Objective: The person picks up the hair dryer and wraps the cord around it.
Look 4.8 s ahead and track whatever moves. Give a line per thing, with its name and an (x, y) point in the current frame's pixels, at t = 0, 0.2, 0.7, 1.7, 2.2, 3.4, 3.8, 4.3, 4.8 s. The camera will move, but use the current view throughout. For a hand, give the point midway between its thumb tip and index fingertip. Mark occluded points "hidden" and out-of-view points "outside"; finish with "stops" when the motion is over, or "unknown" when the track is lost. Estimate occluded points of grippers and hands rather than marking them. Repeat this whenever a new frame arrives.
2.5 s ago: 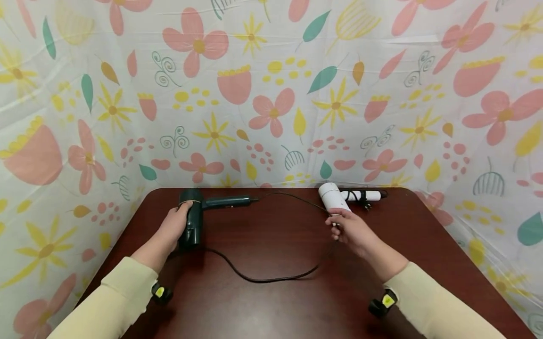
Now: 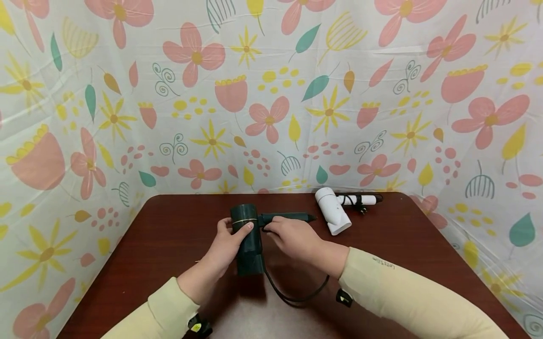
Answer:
dark green hair dryer with black cord: (251, 232) (251, 232) (251, 237) (251, 235) (253, 230) (253, 220) (253, 220) (252, 218) (237, 212)
left hand: (250, 220) (252, 220) (253, 222) (253, 223) (253, 218) (252, 216) (252, 215) (250, 212) (236, 207)

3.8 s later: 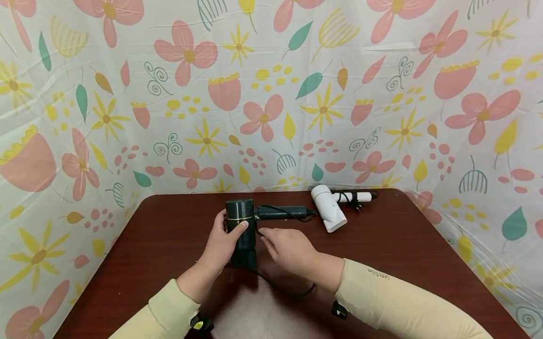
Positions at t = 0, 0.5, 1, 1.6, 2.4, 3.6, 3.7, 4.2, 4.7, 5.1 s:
dark green hair dryer with black cord: (248, 218) (246, 217) (232, 211) (230, 214) (230, 221) (238, 237) (237, 236) (236, 229) (239, 222) (235, 218)
left hand: (247, 213) (245, 211) (231, 206) (229, 206) (230, 212) (238, 225) (237, 224) (235, 219) (237, 214) (233, 213)
right hand: (268, 236) (268, 239) (276, 247) (284, 244) (289, 227) (297, 205) (295, 206) (289, 218) (285, 237) (285, 238)

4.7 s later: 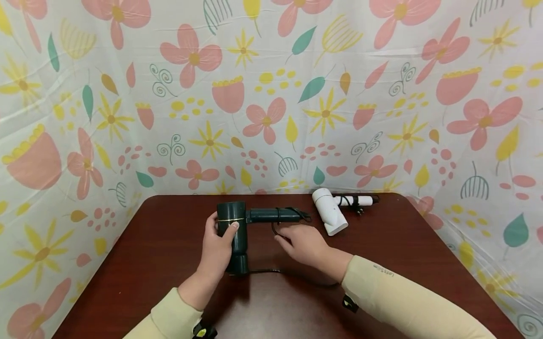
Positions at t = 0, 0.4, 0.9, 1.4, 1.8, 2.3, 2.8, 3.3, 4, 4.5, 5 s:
dark green hair dryer with black cord: (241, 223) (237, 220) (237, 224) (244, 234) (244, 239) (243, 239) (244, 228) (240, 220) (241, 221) (246, 225) (246, 230)
left hand: (238, 216) (235, 214) (236, 217) (243, 224) (245, 230) (243, 227) (243, 218) (238, 213) (239, 214) (244, 218) (244, 222)
right hand: (286, 239) (286, 240) (288, 233) (289, 223) (294, 214) (291, 211) (288, 225) (277, 232) (278, 228) (277, 226) (282, 219)

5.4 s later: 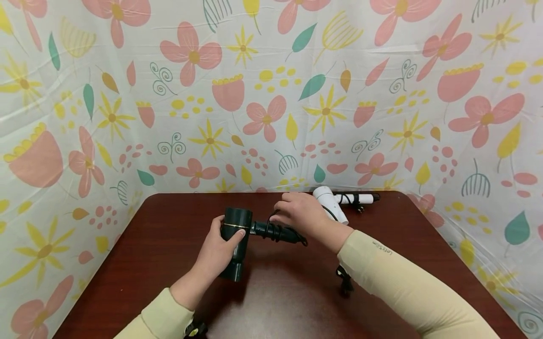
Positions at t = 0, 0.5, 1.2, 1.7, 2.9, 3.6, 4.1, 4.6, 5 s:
dark green hair dryer with black cord: (246, 231) (246, 236) (245, 235) (248, 226) (248, 230) (253, 240) (254, 238) (257, 227) (249, 222)
left hand: (245, 221) (246, 227) (245, 225) (245, 216) (247, 221) (253, 229) (255, 225) (254, 217) (247, 214)
right hand: (282, 217) (284, 212) (285, 208) (281, 227) (280, 226) (288, 212) (288, 212) (276, 236) (275, 241)

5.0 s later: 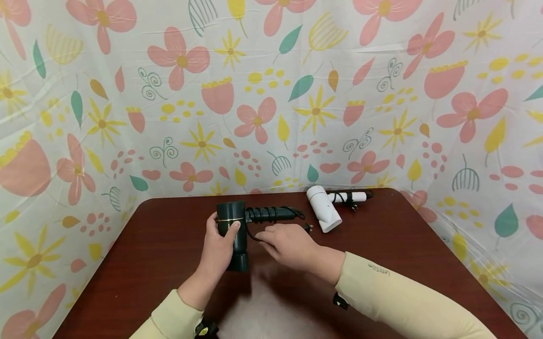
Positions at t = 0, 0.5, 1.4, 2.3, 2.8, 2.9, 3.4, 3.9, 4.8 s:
dark green hair dryer with black cord: (241, 223) (247, 228) (239, 225) (257, 230) (257, 230) (258, 231) (261, 236) (260, 239) (246, 245)
left hand: (239, 215) (244, 219) (235, 218) (255, 224) (255, 224) (255, 224) (257, 228) (257, 230) (247, 232)
right hand: (267, 241) (268, 233) (277, 237) (287, 227) (296, 224) (297, 223) (289, 227) (286, 228) (282, 227)

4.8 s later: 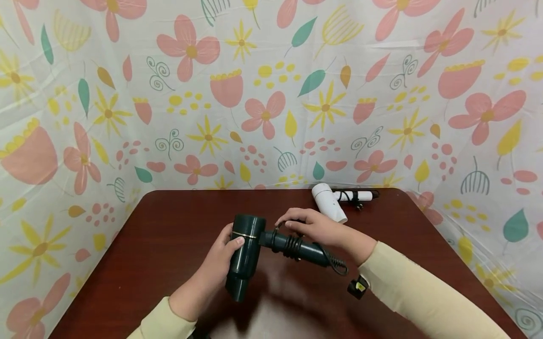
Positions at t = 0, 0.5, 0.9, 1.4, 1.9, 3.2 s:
dark green hair dryer with black cord: (253, 242) (260, 223) (264, 218) (265, 217) (261, 215) (256, 209)
left hand: (254, 229) (257, 216) (261, 212) (262, 210) (259, 209) (253, 201)

